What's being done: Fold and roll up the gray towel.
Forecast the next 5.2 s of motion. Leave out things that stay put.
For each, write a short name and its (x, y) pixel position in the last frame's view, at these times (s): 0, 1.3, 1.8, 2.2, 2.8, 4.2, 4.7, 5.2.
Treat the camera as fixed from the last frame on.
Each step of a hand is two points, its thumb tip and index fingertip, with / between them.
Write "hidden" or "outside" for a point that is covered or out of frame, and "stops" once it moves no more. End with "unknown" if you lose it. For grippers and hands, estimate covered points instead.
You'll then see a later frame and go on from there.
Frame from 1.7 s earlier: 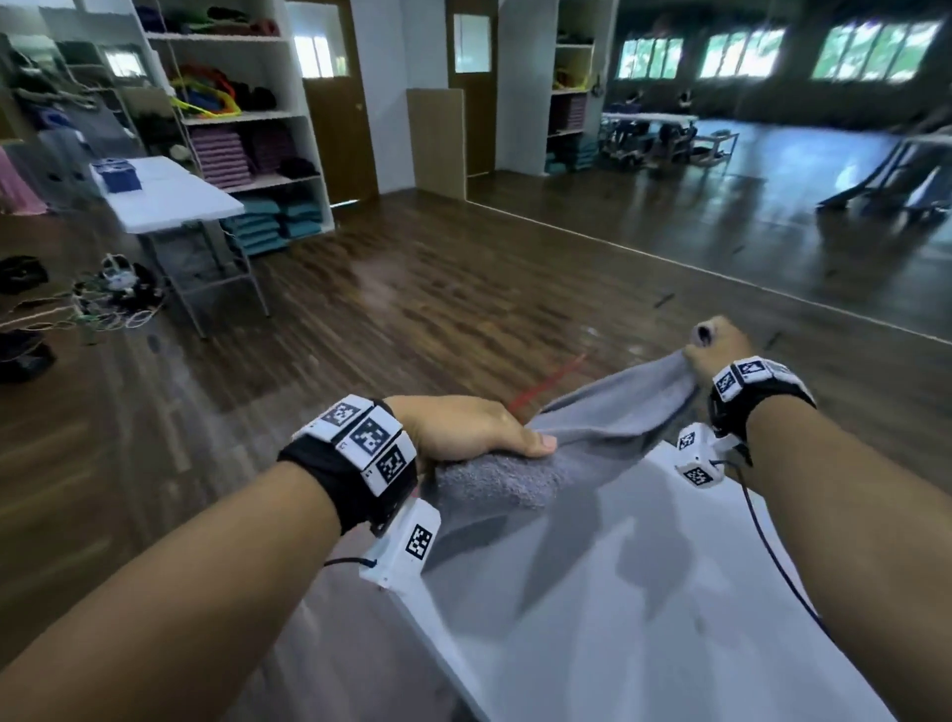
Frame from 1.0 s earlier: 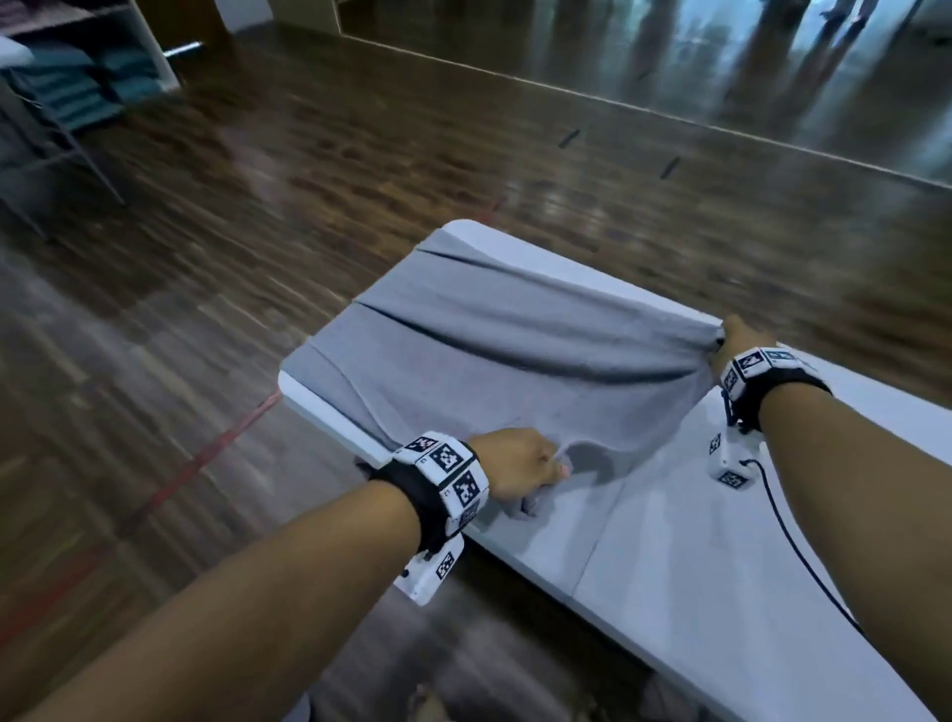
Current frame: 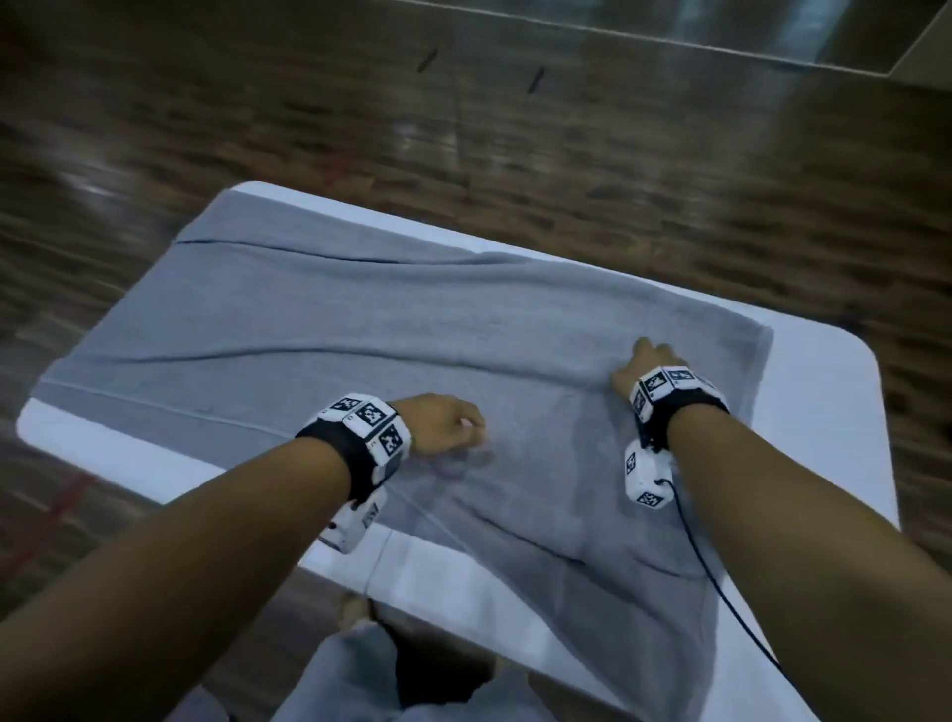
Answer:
large gray towel: (424, 342) (274, 273) (312, 284) (405, 326) (512, 345) (368, 335) (225, 332) (129, 347)
left hand: (486, 433)/(484, 433) (223, 192)/(208, 184) (275, 215)/(289, 193) (407, 249)/(424, 236) (518, 251)/(517, 250) (197, 356)/(212, 331) (30, 407)/(50, 385) outside
right hand: (618, 366)/(636, 355) (396, 208)/(397, 213) (419, 251)/(440, 244) (567, 290)/(584, 289) (704, 320)/(698, 315) (301, 396)/(317, 387) (257, 447)/(273, 434) (216, 460)/(216, 479)

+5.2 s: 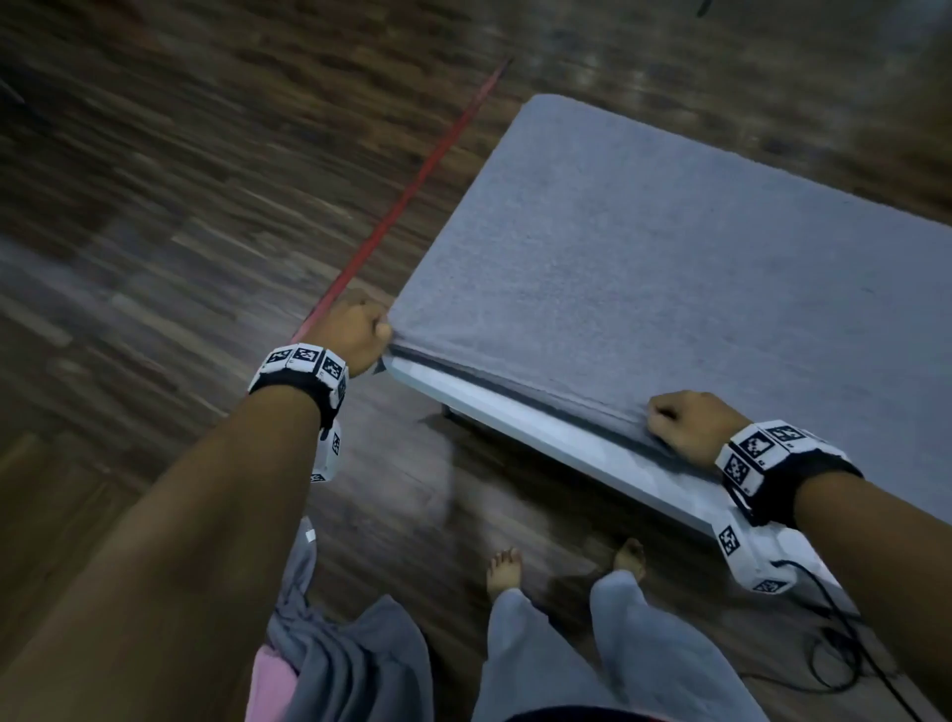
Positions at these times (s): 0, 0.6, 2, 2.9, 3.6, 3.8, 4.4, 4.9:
large gray towel: (669, 290) (702, 323) (897, 398) outside outside outside outside outside
left hand: (379, 327)/(379, 336) (475, 388)/(479, 372) outside outside outside outside outside outside
right hand: (650, 417)/(658, 438) (661, 445)/(672, 461) outside outside outside outside outside outside

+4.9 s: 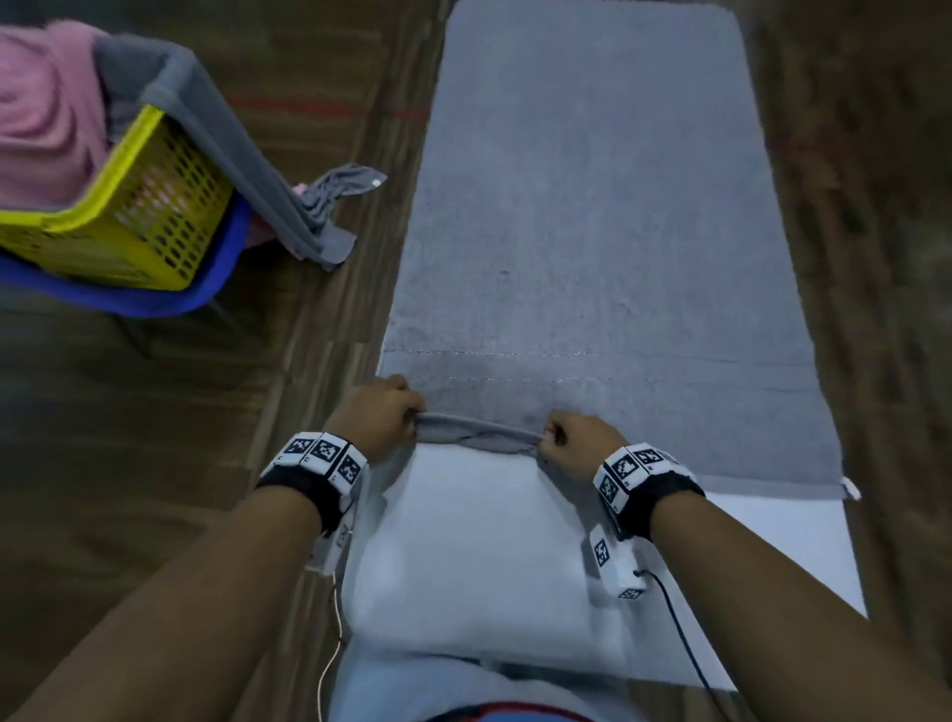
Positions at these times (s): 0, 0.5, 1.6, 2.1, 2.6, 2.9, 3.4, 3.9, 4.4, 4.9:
large gray towel: (602, 238) (579, 233) (608, 246) (619, 242) (621, 243) (619, 242) (608, 235) (578, 216) (554, 212) (586, 220)
left hand: (409, 419)/(420, 412) (362, 418)/(362, 426) (488, 459)/(471, 430) (503, 479)/(477, 426) (507, 484)/(477, 422) (501, 479)/(478, 434) (443, 452)/(448, 441) (397, 422)/(402, 411) (347, 405)/(354, 411) (454, 438)/(471, 414)
right hand: (545, 441)/(554, 448) (537, 448)/(555, 465) (727, 469)/(711, 460) (839, 461)/(829, 457) (896, 461)/(872, 456) (871, 468)/(883, 437) (651, 469)/(648, 454) (645, 417)/(646, 415) (642, 422)/(640, 419) (625, 418)/(631, 412)

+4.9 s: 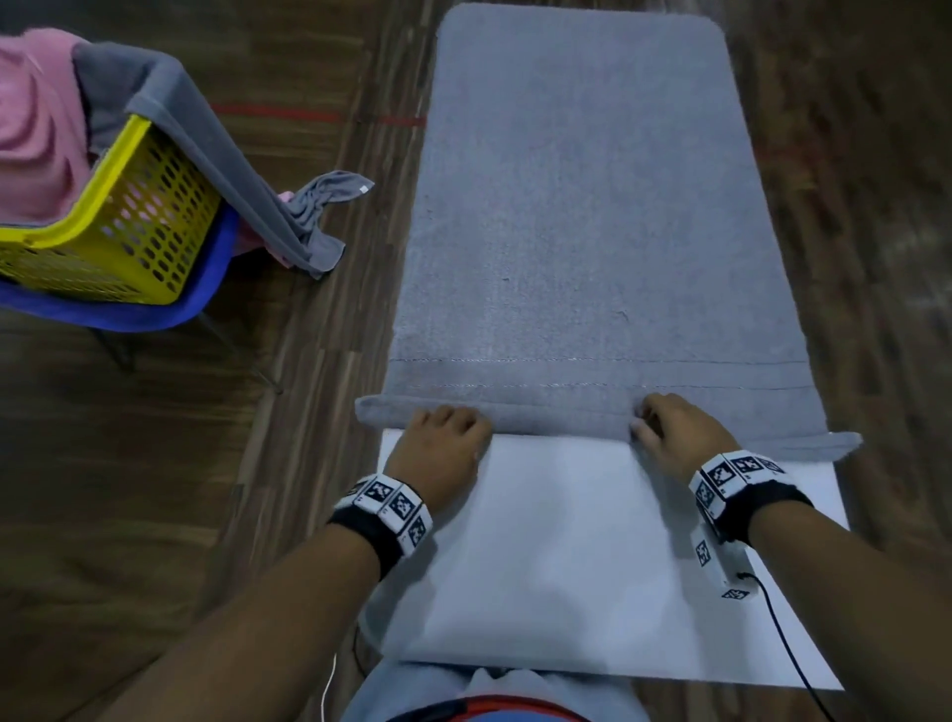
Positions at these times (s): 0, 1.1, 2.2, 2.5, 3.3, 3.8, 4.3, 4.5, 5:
large gray towel: (592, 231) (654, 240) (665, 237) (660, 236) (619, 220) (589, 225) (590, 236) stops
left hand: (467, 450)/(482, 426) (515, 435)/(496, 420) (515, 453)/(501, 428) (515, 451)/(504, 425) (474, 405)/(473, 395) (405, 420)/(403, 414) (402, 426)/(397, 411) (378, 427)/(387, 407) (361, 414)/(384, 392)
right hand: (633, 424)/(639, 417) (858, 401)/(866, 407) (846, 418)/(850, 416) (830, 400)/(844, 393) (729, 399)/(725, 400) (712, 421)/(716, 421) (712, 450)/(727, 443) (689, 459)/(701, 451) (685, 457)/(698, 445)

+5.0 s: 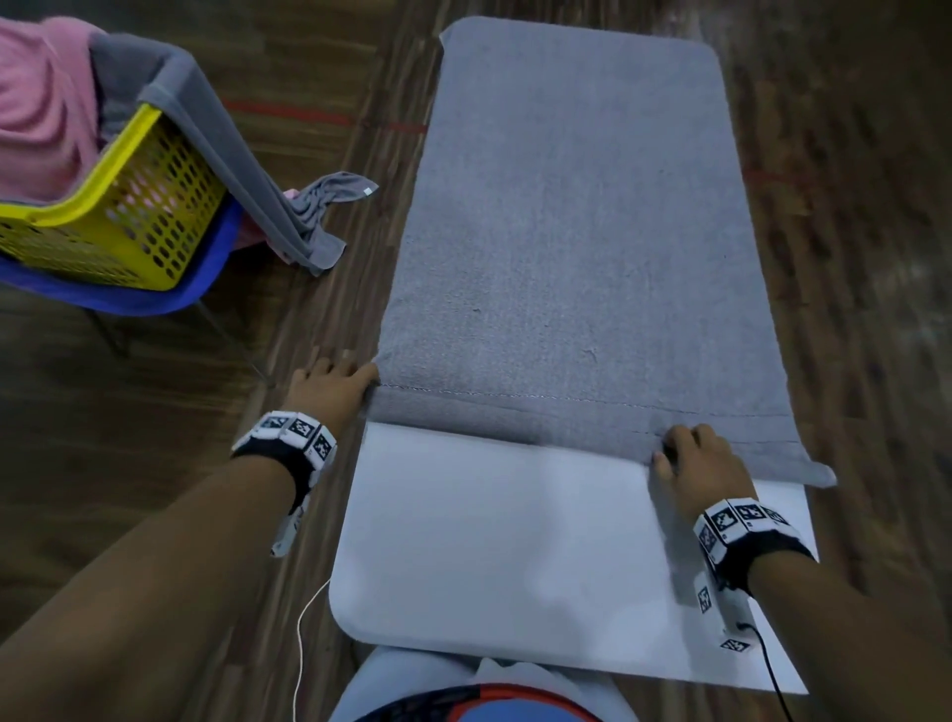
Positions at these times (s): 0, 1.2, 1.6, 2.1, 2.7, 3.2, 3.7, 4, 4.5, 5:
large gray towel: (580, 246) (614, 244) (597, 242) (583, 235) (605, 245) (602, 256) (594, 249) (597, 250) (621, 248) (626, 230)
left hand: (348, 402)/(371, 381) (464, 403)/(463, 387) (366, 394)/(375, 378) (420, 419)/(420, 404) (431, 392)/(424, 392) (433, 429)/(438, 403) (399, 409)/(405, 392) (491, 436)/(504, 399) (504, 416)/(498, 403) (497, 373)/(493, 361)
right hand: (660, 459)/(673, 448) (713, 432)/(714, 417) (682, 454)/(688, 428) (712, 448)/(717, 434) (731, 429)/(732, 423) (698, 466)/(709, 446) (699, 443)/(703, 423) (745, 443)/(740, 423) (810, 442)/(794, 422) (820, 399)/(818, 388)

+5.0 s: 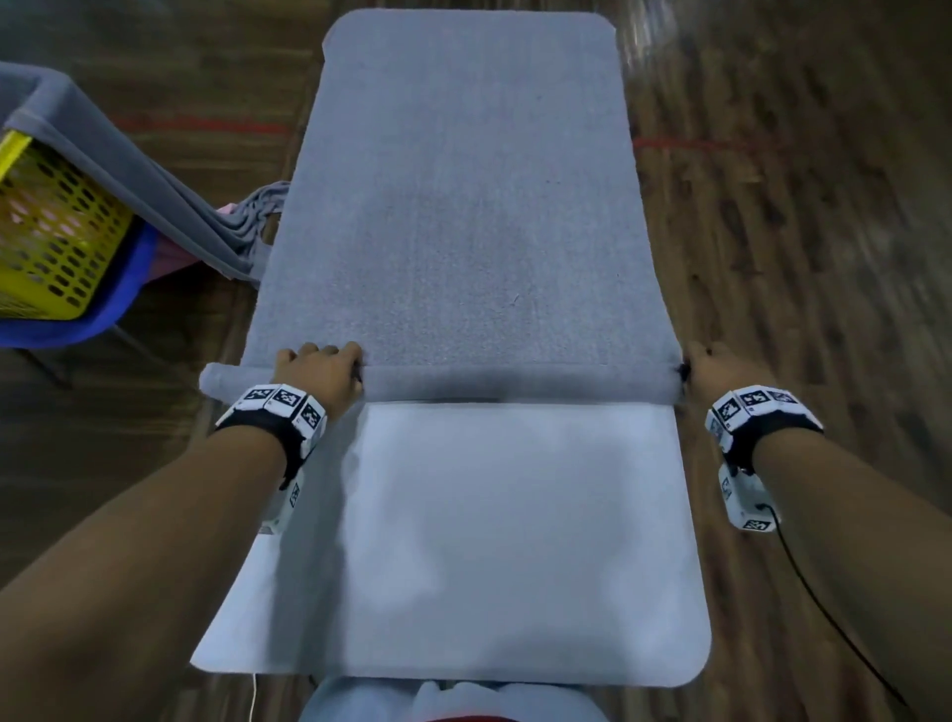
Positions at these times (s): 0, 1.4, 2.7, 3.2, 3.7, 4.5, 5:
large gray towel: (469, 216) (418, 213) (443, 225) (440, 240) (453, 244) (459, 241) (458, 249)
left hand: (355, 377)/(354, 365) (275, 423)/(281, 399) (299, 396)/(313, 377) (306, 433)/(313, 414) (321, 406)/(320, 397) (330, 407)/(327, 398) (317, 415)/(334, 393)
right hand: (692, 375)/(693, 363) (556, 415)/(568, 399) (571, 393)/(567, 375) (559, 411)/(568, 397) (570, 400)/(572, 392) (574, 396)/(578, 396) (575, 422)/(574, 395)

